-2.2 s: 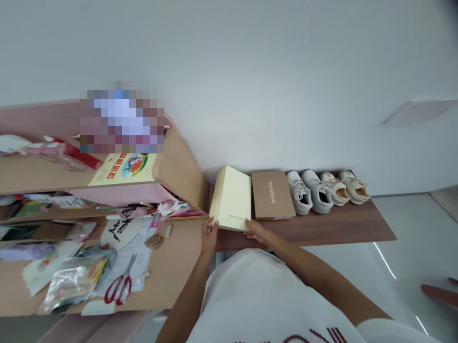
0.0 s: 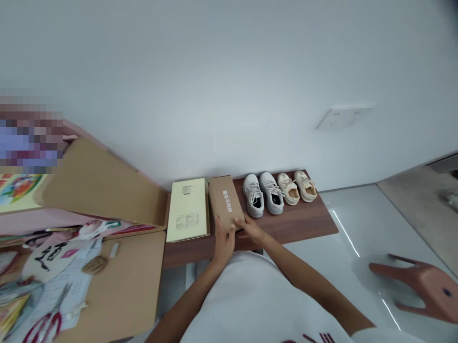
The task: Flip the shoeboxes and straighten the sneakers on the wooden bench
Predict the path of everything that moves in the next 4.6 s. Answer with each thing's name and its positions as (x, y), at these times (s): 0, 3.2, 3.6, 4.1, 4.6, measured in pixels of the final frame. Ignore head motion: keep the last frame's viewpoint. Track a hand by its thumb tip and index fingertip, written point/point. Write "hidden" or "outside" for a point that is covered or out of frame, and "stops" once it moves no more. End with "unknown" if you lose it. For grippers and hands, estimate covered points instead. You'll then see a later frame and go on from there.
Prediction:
white sneaker with gray sole: (253, 195) (253, 195) (260, 195) (265, 199) (265, 199)
white sneaker with gray sole: (271, 192) (271, 192) (280, 192) (285, 196) (285, 196)
left hand: (229, 225)/(218, 215) (296, 216)/(294, 213) (276, 213)/(254, 203) (242, 215)/(232, 207) (229, 219)/(217, 211)
right hand: (238, 217)/(235, 215) (313, 203)/(317, 197) (279, 210)/(290, 196) (274, 214)/(274, 203) (246, 218)/(253, 207)

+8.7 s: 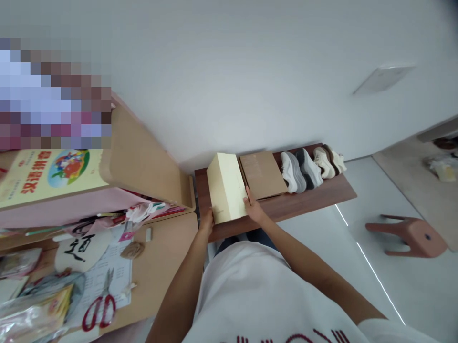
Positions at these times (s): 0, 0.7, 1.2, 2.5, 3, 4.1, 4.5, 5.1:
pale yellow shoebox: (226, 188) (222, 183) (216, 187) stops
left hand: (213, 207)/(216, 206) (210, 203)/(210, 200) (204, 205)/(199, 200) (203, 203)/(194, 201) (242, 187)/(232, 181) (248, 184)/(241, 180) (255, 185)/(248, 180) (259, 187)/(250, 181)
right hand: (243, 196)/(243, 188) (232, 197)/(242, 186) (230, 199)/(231, 195) (230, 200)/(235, 193) (274, 177)/(276, 168) (272, 176)/(275, 170) unknown

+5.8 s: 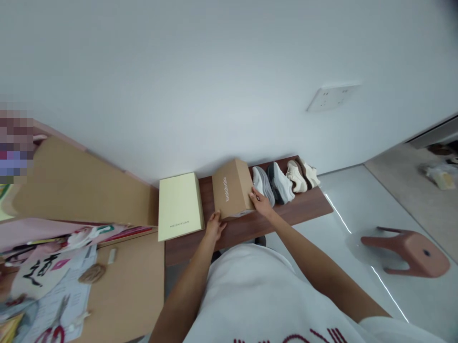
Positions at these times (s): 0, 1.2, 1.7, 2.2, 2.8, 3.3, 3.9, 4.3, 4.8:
brown balabala shoebox: (233, 188) (222, 192) stops
white sneaker with gray sole: (263, 186) (263, 186) (263, 186) (263, 186) (262, 186) (261, 186) (252, 182) stops
white sneaker with gray sole: (281, 183) (281, 183) (281, 183) (281, 183) (278, 183) (279, 182) (273, 177) (267, 178) (267, 179)
left hand: (219, 210)/(220, 210) (212, 211)/(206, 207) (213, 209)/(206, 205) (212, 212)/(205, 209) (263, 206)/(256, 199) (263, 207)/(261, 202) (260, 201)/(258, 196) (258, 200)/(258, 196) (259, 202)/(258, 192)
right hand: (249, 193)/(251, 188) (237, 204)/(239, 194) (237, 203)/(238, 194) (237, 203)/(238, 196) (289, 198)/(291, 194) (288, 198)/(290, 197) (280, 195)/(280, 193) (275, 195)/(274, 195) (274, 196)/(272, 193)

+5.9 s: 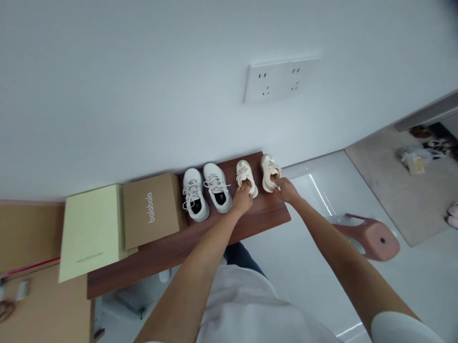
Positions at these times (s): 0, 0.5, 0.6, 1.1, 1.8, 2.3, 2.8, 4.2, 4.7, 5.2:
small cream sneaker: (270, 173) (260, 169) (260, 168) (258, 172) (258, 173) (258, 173) (258, 173) (259, 172) (271, 174) (267, 181)
left hand: (251, 196)/(251, 192) (250, 192)/(252, 187) (250, 192)/(251, 187) (249, 193)/(248, 190) (214, 237)/(213, 241) (188, 267)/(194, 264) (198, 236)/(192, 223) (256, 203)/(249, 190) (253, 192)/(254, 191) (255, 212)/(249, 205)
right hand: (273, 189)/(272, 186) (266, 188)/(263, 185) (265, 187)/(263, 184) (263, 190)/(261, 186) (256, 227)/(251, 223) (241, 245)/(238, 242) (230, 223)/(230, 215) (259, 185)/(263, 181) (280, 181)/(280, 181) unknown

